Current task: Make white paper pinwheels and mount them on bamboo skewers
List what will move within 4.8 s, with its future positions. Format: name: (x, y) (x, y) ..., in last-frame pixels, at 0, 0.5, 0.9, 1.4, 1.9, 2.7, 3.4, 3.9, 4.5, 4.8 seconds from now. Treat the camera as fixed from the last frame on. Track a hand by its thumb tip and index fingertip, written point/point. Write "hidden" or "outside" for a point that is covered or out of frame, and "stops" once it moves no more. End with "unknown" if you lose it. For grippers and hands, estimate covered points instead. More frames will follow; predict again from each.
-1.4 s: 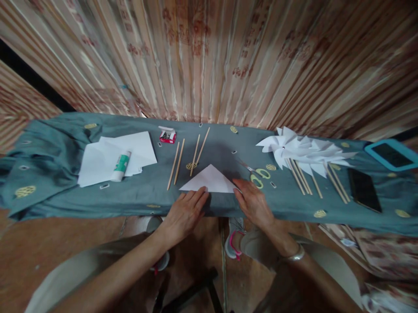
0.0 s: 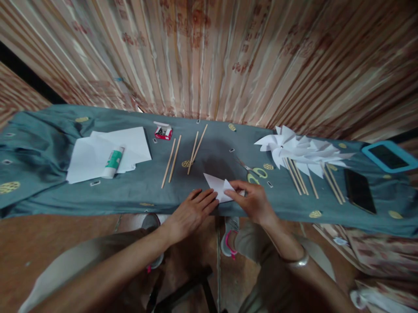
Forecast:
creased white paper square: (221, 188) (219, 188) (217, 187) (216, 188) (216, 186) (215, 187) (213, 188) (213, 186) (219, 187) (222, 188)
right hand: (226, 190)/(223, 190) (216, 181)/(212, 179) (213, 179)/(210, 178) (211, 179)/(210, 175) (210, 178)/(210, 174) (210, 178)/(209, 174) (211, 182)/(204, 176) (215, 184)/(206, 175) (220, 192)/(223, 173) (236, 186)/(241, 170)

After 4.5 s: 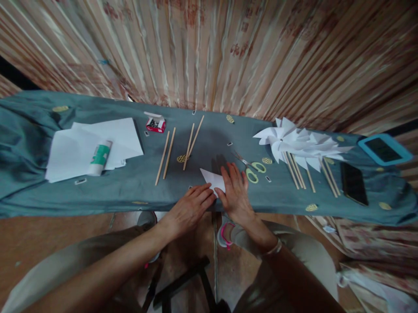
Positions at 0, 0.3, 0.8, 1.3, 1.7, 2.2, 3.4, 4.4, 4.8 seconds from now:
creased white paper square: (217, 182) (219, 183) (218, 182) (216, 181) (216, 182) (216, 182) (193, 164) (187, 163) (183, 161)
left hand: (203, 207)/(217, 197) (205, 206)/(216, 197) (199, 208)/(216, 198) (205, 209)/(218, 198) (203, 212)/(217, 198) (204, 202)/(216, 193) (201, 158)/(200, 157) (191, 151)/(192, 161) (187, 149)/(188, 159)
right hand: (217, 187)/(221, 167) (234, 181)/(240, 164) (241, 179)/(241, 163) (213, 186)/(201, 174) (221, 173)/(215, 160) (217, 176)/(214, 175) (211, 174)/(199, 174) (213, 156)/(210, 157) (214, 156)/(211, 158)

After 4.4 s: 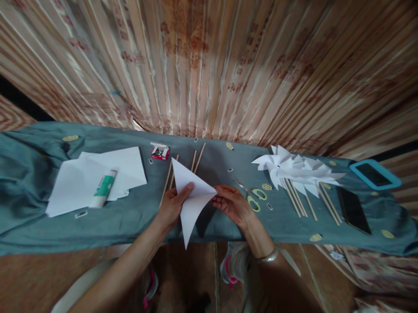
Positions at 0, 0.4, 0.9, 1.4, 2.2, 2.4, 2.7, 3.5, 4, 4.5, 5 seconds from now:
creased white paper square: (192, 197) (189, 195) (195, 207) (194, 206) (195, 206) (195, 207) (187, 196) (192, 194) (192, 193) (192, 194) (207, 218)
left hand: (196, 185)/(196, 192) (193, 184)/(193, 191) (203, 195)/(199, 200) unknown
right hand: (217, 190)/(214, 189) (219, 191)/(215, 190) (215, 196)/(212, 195) (214, 195)/(212, 197) (214, 201)/(213, 200) (213, 200)/(213, 200) (214, 200)/(207, 199) (208, 205)/(206, 202) (208, 204)/(205, 201) (227, 183)/(225, 185) (221, 186)/(217, 186)

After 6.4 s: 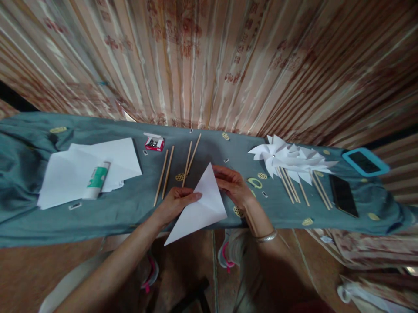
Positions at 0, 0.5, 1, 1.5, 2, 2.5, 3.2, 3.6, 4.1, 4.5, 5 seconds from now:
creased white paper square: (202, 207) (197, 189) (197, 182) (198, 186) (182, 177) (182, 162) (162, 147) (169, 148) (173, 149) stops
green-handled scissors: (249, 183) (249, 183) (249, 183) (249, 183) (244, 183) (242, 188) (198, 202) (196, 194) stops
left hand: (204, 196)/(200, 203) (195, 187)/(195, 191) (163, 165)/(184, 173) (187, 179)/(186, 177) (169, 174)/(169, 168) (163, 164)/(164, 158) (144, 152)/(147, 149) (155, 150)/(158, 151) (158, 150)/(161, 149) stops
right hand: (212, 182)/(210, 167) (213, 185)/(211, 184) (216, 179)/(212, 177) (215, 174)/(215, 178) (248, 177)/(244, 174) (246, 193)/(244, 184) (195, 212)/(191, 203) (194, 205)/(190, 196) stops

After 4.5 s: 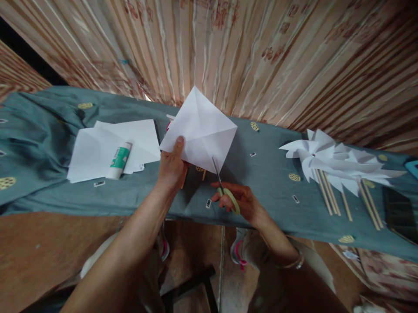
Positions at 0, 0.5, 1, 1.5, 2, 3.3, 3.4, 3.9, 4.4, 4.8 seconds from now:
creased white paper square: (201, 135) (200, 135) (200, 134) (199, 134) (199, 134) (200, 135) (202, 135) (209, 139) stops
left hand: (184, 134)/(187, 133) (185, 134)/(186, 132) (184, 135)/(186, 133) (185, 132)/(186, 135) (186, 133)/(186, 135) (204, 148)/(194, 134) (204, 149)/(194, 136) (209, 153)/(201, 140) stops

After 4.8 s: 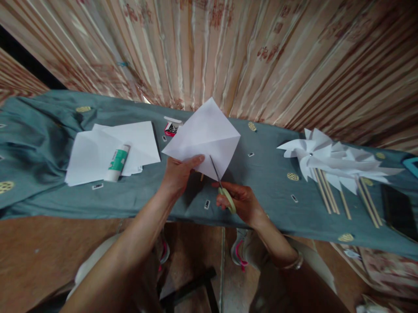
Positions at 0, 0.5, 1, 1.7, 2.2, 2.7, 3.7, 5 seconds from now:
creased white paper square: (206, 142) (209, 143) (209, 144) (209, 144) (212, 146) (211, 146) (211, 147) (222, 177)
green-handled scissors: (221, 187) (222, 185) (222, 185) (222, 185) (223, 185) (223, 185) (223, 185) (266, 162)
left hand: (206, 154)/(198, 142) (209, 156)/(199, 142) (210, 158)/(199, 140) (209, 158)/(200, 141) (210, 160)/(203, 149) (210, 160)/(203, 151) (210, 160)/(202, 148) (217, 187)/(214, 175)
right hand: (215, 199)/(211, 188) (213, 200)/(214, 190) (214, 198)/(216, 188) (213, 197)/(217, 189) (214, 195)/(214, 188) (214, 194)/(214, 188) (215, 193)/(215, 190) (250, 173)/(255, 160)

